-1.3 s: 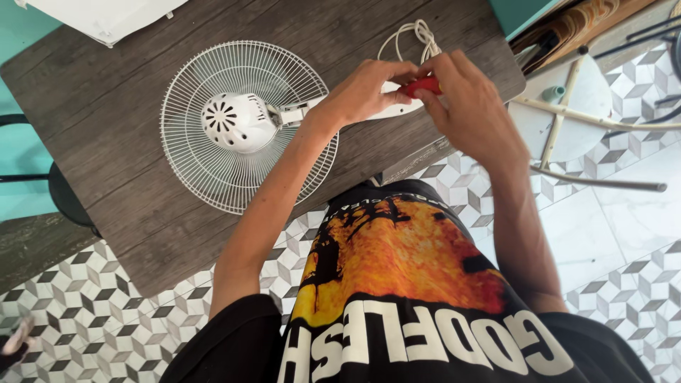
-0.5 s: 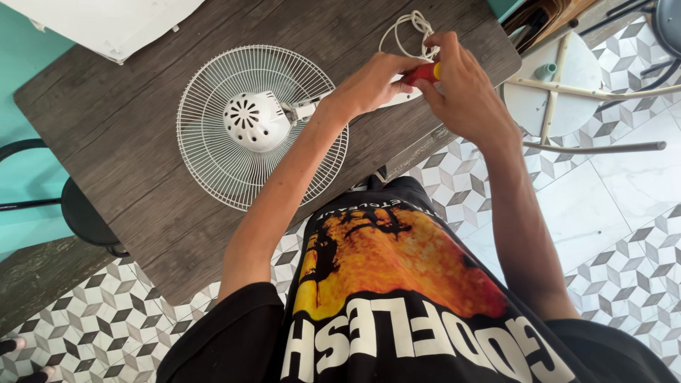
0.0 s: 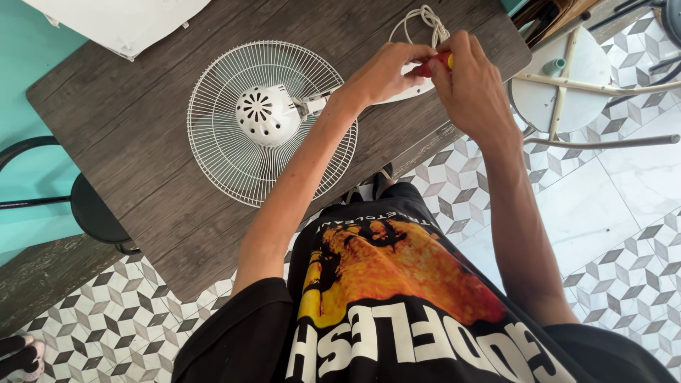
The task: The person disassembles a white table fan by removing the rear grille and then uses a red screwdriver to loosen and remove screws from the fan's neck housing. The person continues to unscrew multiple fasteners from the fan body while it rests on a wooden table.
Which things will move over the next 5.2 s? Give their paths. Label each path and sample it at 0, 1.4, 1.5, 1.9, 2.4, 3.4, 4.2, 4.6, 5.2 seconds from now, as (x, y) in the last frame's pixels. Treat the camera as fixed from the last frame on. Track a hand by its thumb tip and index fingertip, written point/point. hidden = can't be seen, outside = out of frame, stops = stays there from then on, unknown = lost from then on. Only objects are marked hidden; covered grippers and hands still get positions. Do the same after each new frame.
left hand: (425, 80)/(436, 58) (430, 74)/(436, 58) (432, 73)/(439, 56) (436, 81)/(439, 54) (441, 85)/(446, 58) (438, 80)/(445, 49) (435, 83)/(437, 59) stops
right hand: (433, 60)/(447, 51) (436, 49)/(458, 47) (438, 46)/(454, 38) (444, 52)/(464, 53) (449, 50)/(466, 49) (446, 61)/(460, 44) (453, 57)/(478, 37) (441, 60)/(463, 46) (447, 54)/(459, 46)

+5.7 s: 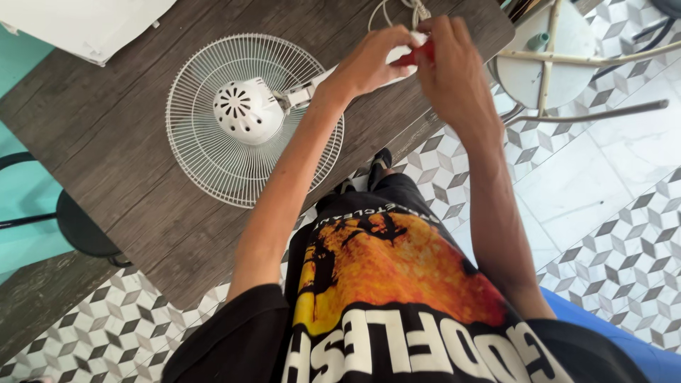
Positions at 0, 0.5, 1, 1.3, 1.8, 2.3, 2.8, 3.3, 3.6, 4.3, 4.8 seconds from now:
left hand: (414, 71)/(416, 47) (418, 66)/(421, 43) (420, 72)/(430, 49) (426, 80)/(431, 53) (418, 77)/(420, 46) (418, 77)/(420, 46) (416, 74)/(420, 46) (415, 76)/(416, 56) (418, 83)/(413, 63) (415, 82)/(412, 58) (420, 80)/(424, 53)
right hand: (420, 54)/(423, 28) (420, 56)/(432, 29) (423, 54)/(440, 39) (430, 45)/(444, 45) (423, 49)/(443, 46) (414, 59)/(433, 43) (418, 53)/(431, 38) (420, 68)/(428, 44) (416, 54)/(439, 39) (420, 66)/(432, 38) (427, 60)/(442, 35)

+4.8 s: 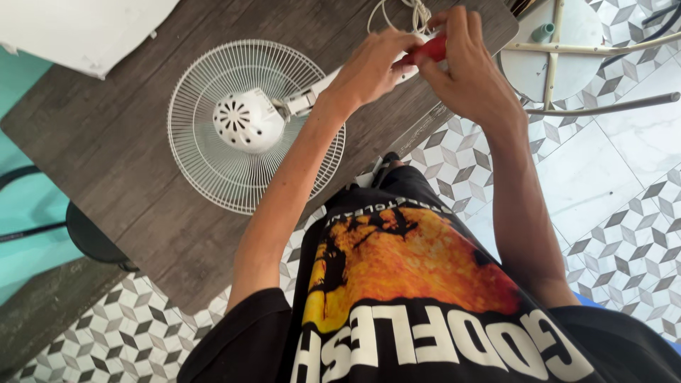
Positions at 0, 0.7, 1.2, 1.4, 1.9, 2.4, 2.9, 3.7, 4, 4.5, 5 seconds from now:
red screwdriver with yellow cap: (421, 52) (420, 45) (418, 45) (419, 45) (420, 47) (418, 53) (420, 58) (495, 100) (437, 94) (451, 95) (451, 91)
white table fan: (286, 106) (286, 106) (286, 106) (286, 106) (286, 106) (286, 106) (286, 106) (278, 127) stops
left hand: (416, 72)/(419, 45) (413, 60)/(417, 28) (419, 57)/(419, 33) (426, 59)/(409, 38) (427, 69)/(421, 50) (422, 76)/(422, 44) (388, 100)/(379, 25) (346, 123)/(338, 82) (354, 124)/(340, 77) (368, 123)/(361, 72) (369, 123)/(360, 71)
right hand: (423, 53)/(438, 27) (430, 49)/(434, 20) (429, 58)/(431, 19) (424, 40)/(440, 7) (431, 37)/(442, 15) (422, 51)/(437, 28) (431, 59)/(437, 36) (512, 57)/(516, 50) (411, 102)/(432, 63) (408, 107)/(413, 60) (411, 99)/(414, 58)

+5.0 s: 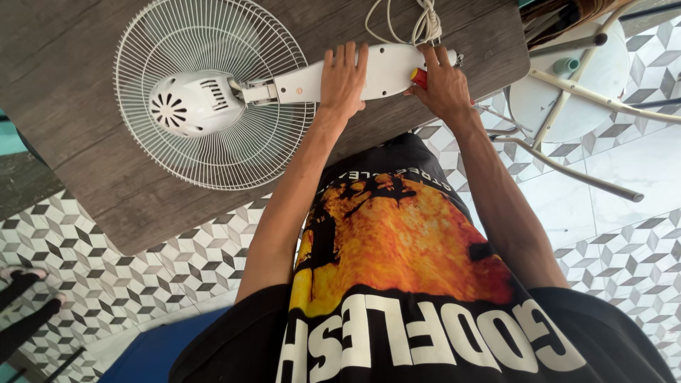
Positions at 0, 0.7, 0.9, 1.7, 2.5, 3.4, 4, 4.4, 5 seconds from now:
red screwdriver with yellow cap: (452, 94) (452, 91) (452, 90) (505, 121) (471, 121) (450, 125) (455, 112) (463, 119) (456, 111)
right hand: (408, 91)/(423, 46) (399, 99)/(412, 40) (411, 93)/(415, 45) (528, 114)/(541, 116) (481, 114)/(486, 115) (447, 119)/(459, 118) (455, 115)/(491, 101) (480, 115)/(500, 119) (461, 113)/(492, 96)

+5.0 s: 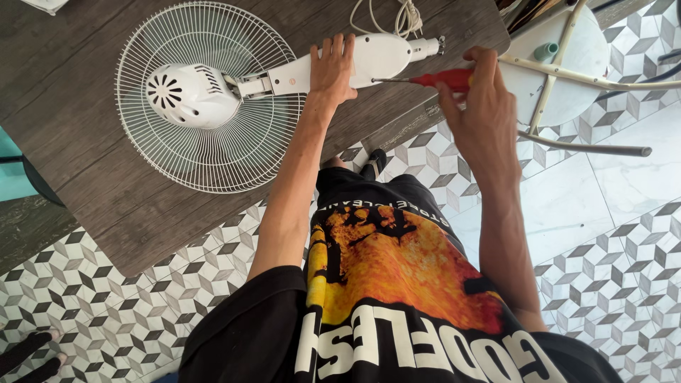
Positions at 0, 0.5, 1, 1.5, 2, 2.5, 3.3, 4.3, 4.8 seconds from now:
red screwdriver with yellow cap: (434, 80) (426, 82) (419, 105) (429, 130) (436, 104) (438, 64) (436, 55) (439, 70) (430, 70)
left hand: (351, 95)/(349, 35) (362, 81)/(361, 34) (391, 107)/(408, 91) (343, 94)/(357, 44) (324, 85)/(335, 41) (333, 92)/(335, 39) (334, 94)/(335, 38) stops
right hand: (439, 81)/(466, 61) (435, 75)/(448, 64) (427, 121)/(436, 99) (445, 135)/(452, 130) (432, 102)/(465, 85) (432, 58)/(467, 41) (445, 45)/(473, 32) (451, 68)/(471, 46) (441, 54)/(471, 35)

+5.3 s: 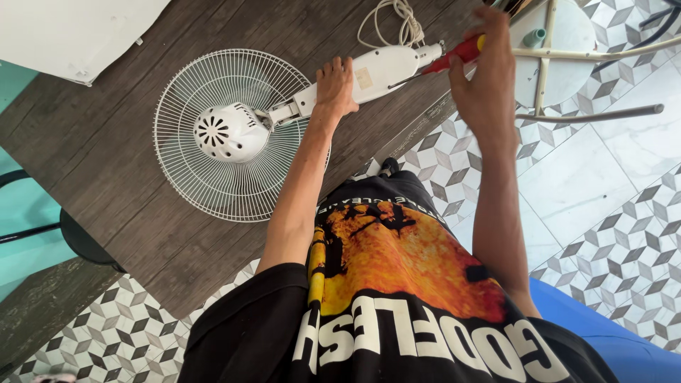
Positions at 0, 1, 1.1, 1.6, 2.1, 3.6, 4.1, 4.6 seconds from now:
red screwdriver with yellow cap: (444, 62) (441, 46) (420, 45) (390, 55) (377, 55) (355, 39) (373, 34) (370, 32)
left hand: (353, 108)/(345, 59) (329, 107)/(312, 74) (329, 108)/(311, 76) (329, 108)/(313, 73) (330, 107)/(311, 73) (321, 110)/(303, 83) stops
right hand: (453, 53)/(475, 15) (456, 40)/(476, 24) (439, 42)/(461, 21) (400, 47)/(418, 31) (385, 51)/(401, 37) (351, 21)/(374, 6) (383, 12)/(404, 4) (379, 1)/outside

